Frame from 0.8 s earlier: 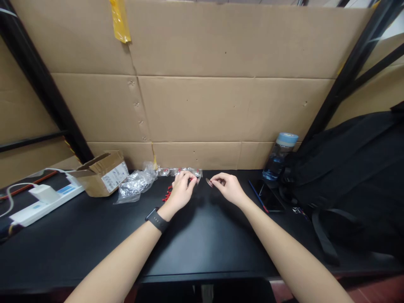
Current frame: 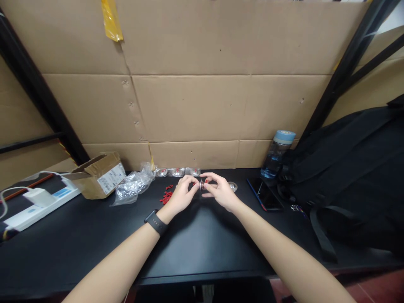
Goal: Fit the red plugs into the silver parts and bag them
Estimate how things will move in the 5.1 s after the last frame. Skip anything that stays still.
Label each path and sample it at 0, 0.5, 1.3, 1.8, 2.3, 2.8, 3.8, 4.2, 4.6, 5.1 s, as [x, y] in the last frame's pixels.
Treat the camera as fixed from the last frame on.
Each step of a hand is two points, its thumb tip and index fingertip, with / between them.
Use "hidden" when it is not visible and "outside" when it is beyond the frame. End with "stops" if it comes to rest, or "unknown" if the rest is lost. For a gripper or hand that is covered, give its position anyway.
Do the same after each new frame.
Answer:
silver disc with red plug: [201, 184] [201, 186] [212, 184] [216, 179] [224, 175] [221, 186] [216, 190] [215, 189] [212, 189] [211, 187]
silver disc with red plug: [202, 184] [202, 186] [213, 183] [217, 179] [225, 175] [222, 186] [216, 190] [215, 189] [212, 189] [211, 187]
small clear plastic bag: [126, 195] [126, 195] [128, 196] [122, 199] [209, 183] [207, 183] [204, 185] stops
left hand: [198, 183]/[199, 186] [198, 187]/[198, 188] [131, 201]/[133, 190] [124, 205]/[123, 209] [212, 194]/[212, 191] [212, 205]/[217, 195] [211, 210]/[218, 201] [212, 211]/[219, 202] [212, 208]/[216, 197] [211, 212]/[216, 200]
right hand: [203, 185]/[200, 177] [198, 196]/[198, 182] [211, 188]/[206, 179] [214, 184]/[210, 176] [222, 180]/[219, 171] [222, 194]/[217, 187] [219, 196]/[216, 189] [218, 192]/[216, 186] [216, 191]/[214, 189] [213, 192]/[216, 185]

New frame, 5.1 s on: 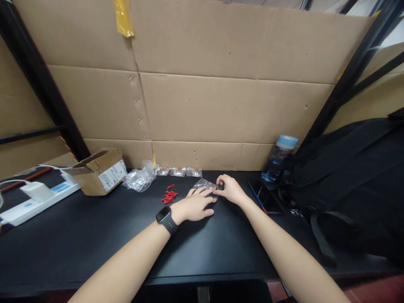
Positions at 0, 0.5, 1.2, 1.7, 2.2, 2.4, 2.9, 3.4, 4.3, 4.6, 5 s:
silver disc with red plug: [213, 189] [210, 189] [207, 186] [207, 187] [207, 187] [207, 184] [207, 189] [207, 190] [206, 195] [204, 195] [205, 188]
silver disc with red plug: [213, 189] [210, 189] [207, 186] [207, 187] [207, 187] [207, 184] [207, 189] [207, 190] [206, 195] [204, 195] [205, 188]
small clear plastic bag: [205, 186] [208, 190] [209, 192] [208, 193] [208, 185] [208, 183] [208, 189] [207, 190] [206, 195] [204, 195] [205, 188]
left hand: [213, 213]/[218, 201] [207, 213]/[216, 204] [205, 216]/[215, 208] [194, 195]/[202, 192] [199, 190]/[201, 192] [201, 187]/[201, 189] [199, 191]/[206, 183] [202, 191]/[204, 191] [201, 190]/[195, 191] [200, 191]/[196, 192] [200, 196]/[197, 193]
right hand: [215, 193]/[218, 186] [214, 192]/[216, 186] [213, 188]/[214, 184] [220, 191]/[216, 187] [216, 189]/[217, 190] [216, 186]/[216, 188] [218, 193]/[212, 184] [213, 192]/[209, 190] [212, 195]/[210, 186] [208, 200]/[205, 192] [211, 191]/[208, 189]

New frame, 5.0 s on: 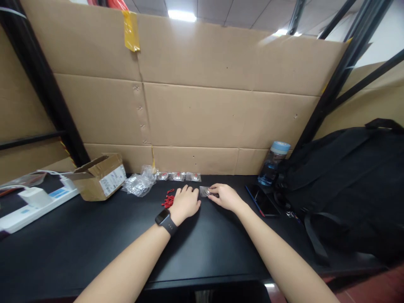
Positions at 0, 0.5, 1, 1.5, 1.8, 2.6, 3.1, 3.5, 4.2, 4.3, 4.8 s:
silver disc with red plug: [205, 192] [210, 180] [204, 176] [208, 176] stops
silver disc with red plug: [205, 192] [210, 180] [204, 176] [208, 176] stops
small clear plastic bag: [205, 192] [210, 180] [204, 176] [208, 176] stops
silver disc: hidden hidden hidden [230, 191] [230, 190] [205, 183] [202, 182] [202, 184] stops
left hand: [200, 200]/[197, 197] [203, 204]/[203, 196] [202, 200]/[201, 198] [173, 189]/[168, 189] [173, 190]/[171, 191] [202, 184]/[202, 184] [201, 185]/[201, 187] [200, 186]/[200, 187] [200, 187]/[201, 188] stops
right hand: [210, 195]/[208, 193] [213, 182]/[214, 183] [207, 177]/[204, 175] [233, 196]/[224, 183] [233, 195]/[225, 187] [206, 191]/[205, 176] [204, 191]/[204, 177] [202, 192]/[203, 179] [202, 190]/[204, 182] [202, 190]/[203, 182] [203, 196]/[206, 188]

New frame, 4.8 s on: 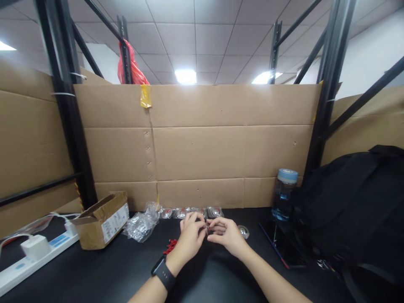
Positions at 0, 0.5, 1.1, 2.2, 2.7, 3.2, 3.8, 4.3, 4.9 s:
silver disc: [207, 228] [209, 228] [208, 235] [211, 236] stops
left hand: [204, 229]/[208, 232] [208, 228]/[208, 232] [207, 224]/[210, 225] [204, 236]/[208, 236] [192, 228]/[195, 227] [156, 224]/[149, 209] [151, 236]/[145, 209] [147, 235]/[144, 227] [144, 200]/[143, 197]
right hand: [208, 241]/[211, 229] [212, 227]/[210, 229] [215, 235]/[213, 236] [217, 231]/[214, 233] [218, 229]/[216, 232] [224, 225]/[221, 223] [238, 229]/[235, 220] [243, 240]/[237, 229] [244, 236]/[237, 229]

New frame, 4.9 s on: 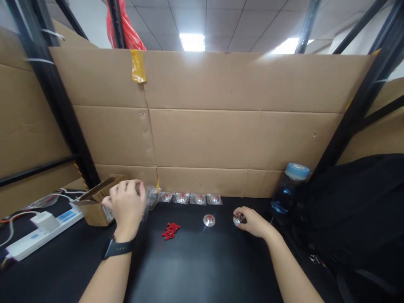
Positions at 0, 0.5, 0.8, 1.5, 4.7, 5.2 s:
silver disc: [238, 220] [238, 219] [238, 218] [237, 219] hidden [206, 218]
small clear plastic bag: [147, 202] [183, 199] [183, 199] [180, 205] stops
left hand: [141, 187]/[142, 184] [188, 209]/[190, 209] [189, 212]/[192, 208] [175, 224]/[176, 226] unknown

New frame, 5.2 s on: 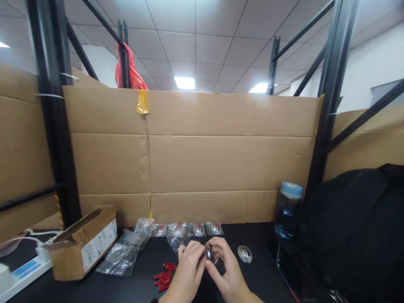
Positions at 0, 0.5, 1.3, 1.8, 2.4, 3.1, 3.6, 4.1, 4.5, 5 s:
silver disc: [211, 262] [211, 262] [211, 262] [211, 262] [211, 262] [211, 262] [204, 279] [199, 258] [195, 244] [205, 249]
small red plug: hidden hidden hidden hidden hidden hidden [205, 272] [198, 254] [194, 243] [203, 247]
silver disc: [208, 252] [209, 249] [208, 252] [208, 251] [208, 252] [210, 262] [209, 258] [206, 244] [208, 243] [208, 251]
small red plug: hidden [205, 249] [206, 251] [204, 251] [204, 252] [212, 261] [211, 254] [208, 243] [210, 243] [210, 251]
left hand: [204, 257]/[209, 262] [210, 253]/[211, 252] [208, 251]/[208, 247] [207, 251]/[208, 250] [206, 250]/[207, 249] [201, 259]/[210, 249] [208, 275]/[209, 278] [197, 256]/[199, 263] [195, 244]/[197, 246] [207, 253]/[207, 254]
right hand: [210, 261]/[210, 245] [212, 258]/[210, 245] [210, 264]/[211, 245] [209, 263]/[213, 248] [210, 257]/[209, 253] [212, 267]/[213, 273] [214, 258]/[209, 256] [222, 259]/[204, 244] [218, 257]/[206, 236] [211, 257]/[205, 244]

